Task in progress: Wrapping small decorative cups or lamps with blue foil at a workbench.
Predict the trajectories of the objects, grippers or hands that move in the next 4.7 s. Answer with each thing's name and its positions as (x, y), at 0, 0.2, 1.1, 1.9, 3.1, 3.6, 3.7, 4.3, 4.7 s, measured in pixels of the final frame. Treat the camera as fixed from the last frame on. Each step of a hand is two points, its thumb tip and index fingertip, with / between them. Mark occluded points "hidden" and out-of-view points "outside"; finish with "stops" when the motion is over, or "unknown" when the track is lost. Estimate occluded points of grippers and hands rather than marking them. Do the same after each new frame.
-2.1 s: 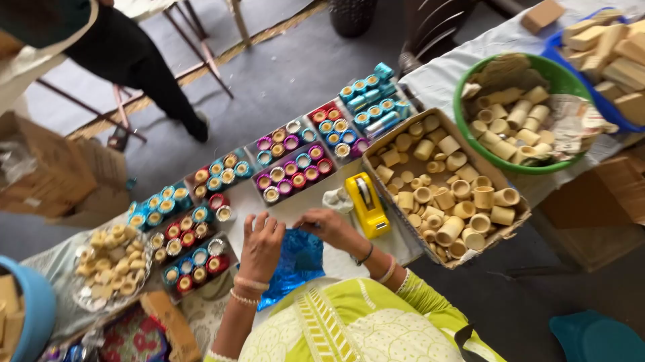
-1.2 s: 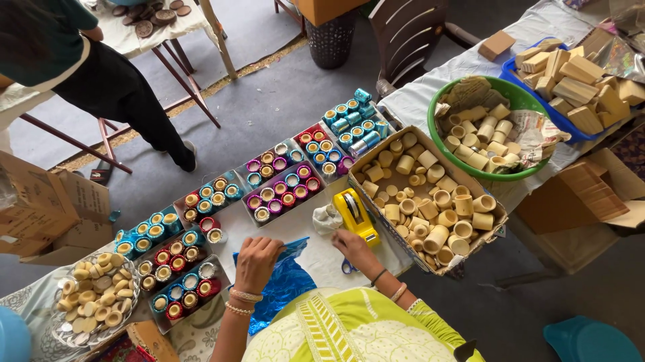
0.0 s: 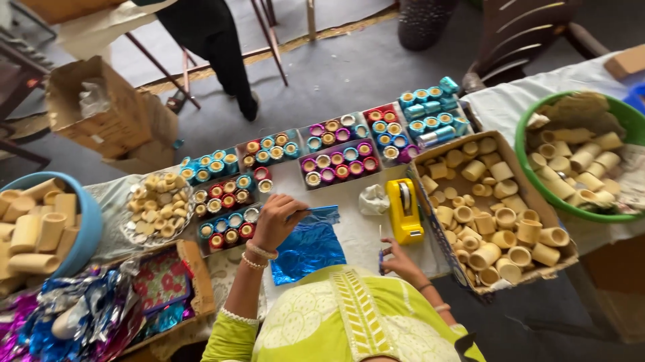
blue-handled scissors: (382, 251) (384, 248) (373, 250) (371, 252) (368, 253) stops
small blue foil piece: (316, 217) (317, 219) (313, 225) (310, 225) (314, 229) (323, 231) (324, 231) (327, 233) (334, 238)
left hand: (308, 213)/(304, 209) (307, 215)/(303, 210) (306, 222)/(306, 216) (314, 229)/(314, 224) (321, 234)/(318, 229) (327, 237)/(323, 232) (327, 237)/(323, 232) (330, 242)/(326, 236) (334, 240)/(331, 235)
right hand: (381, 265)/(381, 240) (384, 262)/(383, 229) (392, 275)/(362, 250) (386, 275)/(364, 257) (383, 281)/(363, 262) (378, 278)/(365, 263) (383, 281)/(364, 264) (380, 279)/(365, 262) (377, 276)/(367, 260)

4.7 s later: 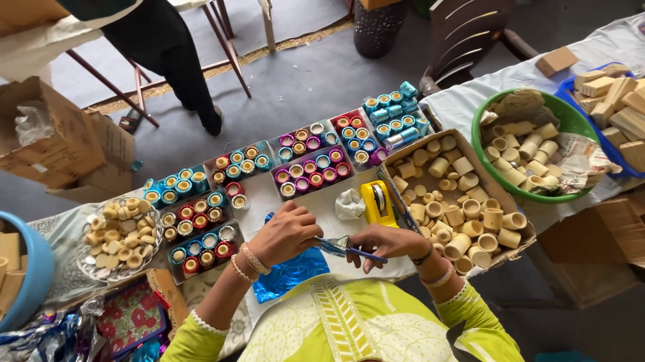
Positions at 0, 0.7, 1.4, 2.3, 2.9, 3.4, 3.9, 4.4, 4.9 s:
blue-handled scissors: (350, 250) (357, 250) (356, 250) (354, 249) (350, 244) (346, 240) (344, 239) (345, 237) (361, 225)
small blue foil piece: (317, 241) (298, 238) (302, 241) (306, 246) (311, 244) (312, 247) (312, 254) (312, 252) (303, 243)
left hand: (318, 244)/(314, 239) (290, 241)/(283, 193) (293, 231)/(285, 188) (302, 233)/(295, 190) (304, 234)/(298, 190) (308, 236)/(307, 193) (313, 237)/(312, 194) (315, 238)/(313, 192) (298, 233)/(296, 206)
right hand: (364, 274)/(352, 260) (370, 274)/(354, 262) (370, 273)/(352, 261) (365, 273)/(347, 256) (364, 269)/(345, 249) (364, 266)/(341, 246) (358, 264)/(344, 252) (353, 261)/(349, 251) (353, 241)/(353, 216)

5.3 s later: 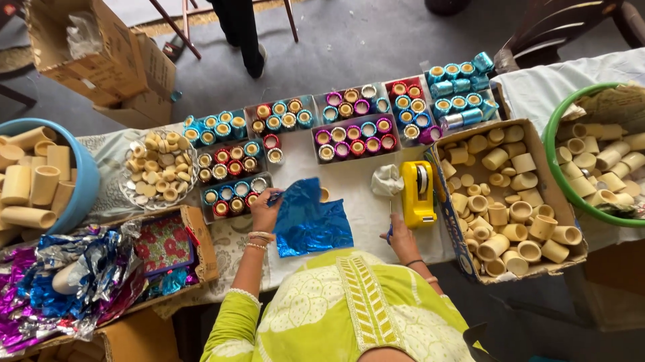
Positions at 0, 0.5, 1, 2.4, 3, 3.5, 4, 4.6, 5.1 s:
blue-handled scissors: (390, 223) (385, 223) (383, 224) hidden (353, 243) stops
small blue foil piece: (300, 205) (322, 195) (358, 184) (347, 158) stops
large blue foil sheet: (317, 231) (317, 231) (317, 231) (305, 181) (309, 179) (307, 181) (320, 193) (326, 189) (323, 203)
left hand: (284, 198)/(282, 191) (316, 190)/(313, 184) (345, 177)/(340, 166) (292, 187)/(294, 172) (289, 181)/(291, 168) (283, 179)/(282, 173) (287, 174)/(294, 169) (304, 195)/(289, 159) (307, 203)/(297, 166)
right hand: (380, 233)/(391, 214) (384, 237)/(388, 215) (385, 238)/(391, 215) (331, 185)/(344, 158) (342, 179)/(339, 163) (345, 177)/(343, 170) (358, 167)/(357, 172) (355, 184)/(363, 165) (332, 194)/(336, 167)

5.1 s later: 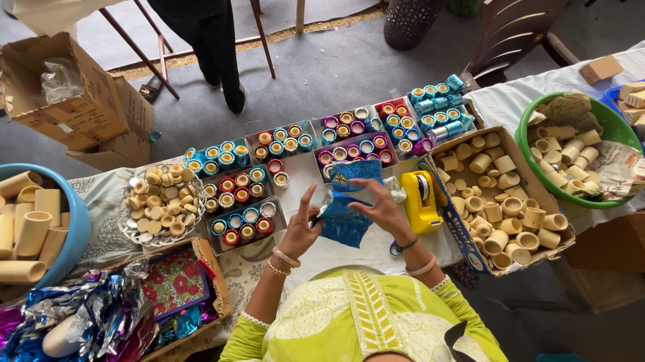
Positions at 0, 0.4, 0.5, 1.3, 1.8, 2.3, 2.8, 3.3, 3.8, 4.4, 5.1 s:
large blue foil sheet: (346, 216) (349, 229) (350, 229) (343, 228) (343, 228) (334, 234) (333, 237) (341, 236) (325, 218) (331, 215) (337, 217)
left hand: (323, 221)/(312, 185) (322, 227)/(315, 190) (321, 227)/(317, 194) (328, 208)/(327, 208) (340, 216)/(332, 202) (335, 217)/(327, 189) (334, 221)/(338, 211) (348, 224)/(345, 214) (347, 224)/(345, 221) (352, 227)/(354, 228) (361, 230)/(363, 229)
right hand: (348, 209)/(349, 182) (347, 205)/(345, 199) (348, 205)/(346, 200) (342, 211)/(342, 207) (344, 207)/(343, 204) (342, 213)/(336, 201) (346, 214)/(344, 207) (352, 216)/(353, 210) (355, 218)/(361, 214) (361, 214)/(359, 218) (367, 213)/(364, 216)

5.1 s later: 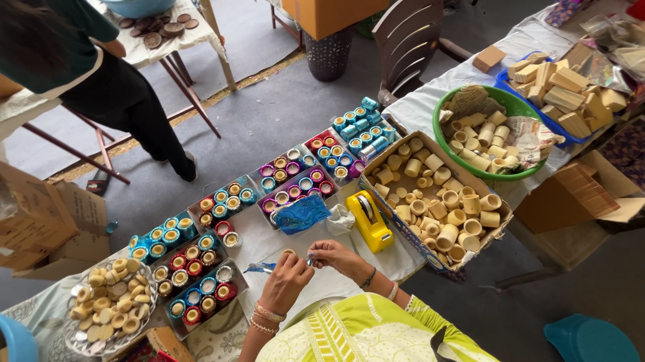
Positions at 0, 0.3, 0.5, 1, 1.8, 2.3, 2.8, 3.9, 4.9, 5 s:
large blue foil sheet: (279, 266) (277, 268) (274, 273) (294, 279) (287, 254) (294, 264) (310, 271) (321, 271) (306, 289) (306, 289)
left hand: (303, 274)/(304, 273) (304, 274)/(304, 272) (299, 275)/(299, 273) (292, 267)/(293, 261) (293, 263)/(288, 257) (293, 256)/(290, 253) (300, 258)/(295, 252) (302, 259)/(299, 255) (303, 265)/(304, 267) (303, 265)/(303, 267)
right hand: (311, 252)/(310, 256) (312, 249)/(309, 253) (311, 248)/(308, 253) (317, 243)/(309, 238) (302, 262)/(309, 252) (308, 261)/(308, 251) (308, 253)/(308, 254) (313, 251)/(310, 253) (320, 274)/(311, 265) (322, 274)/(313, 267)

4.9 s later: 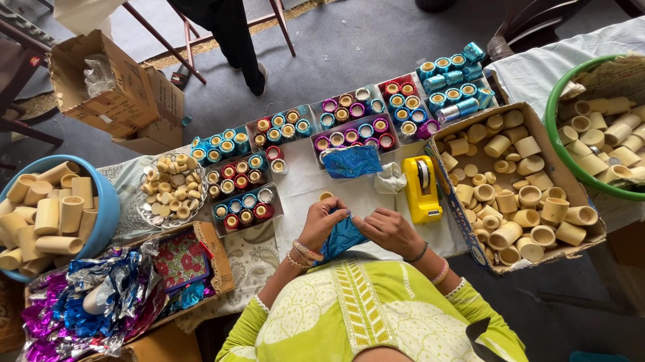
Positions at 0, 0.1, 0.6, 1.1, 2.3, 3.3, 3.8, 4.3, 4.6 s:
large blue foil sheet: (343, 236) (343, 237) (339, 221) (342, 214) (336, 218) (340, 213) (345, 213) (339, 213) (339, 214)
left hand: (347, 213)/(347, 215) (347, 213)/(347, 215) (332, 199)/(335, 199) (335, 198)/(333, 195) (333, 186)/(332, 184) (345, 196)/(342, 187) (329, 195)/(326, 174) (315, 182)/(312, 180) (310, 185)/(309, 182)
right hand: (361, 227)/(354, 217) (363, 229)/(355, 219) (366, 207)/(367, 202) (355, 193)/(351, 180) (344, 190)/(344, 184) (349, 194)/(344, 189) (362, 174)/(356, 182) (350, 189)/(345, 175) (347, 205)/(340, 177)

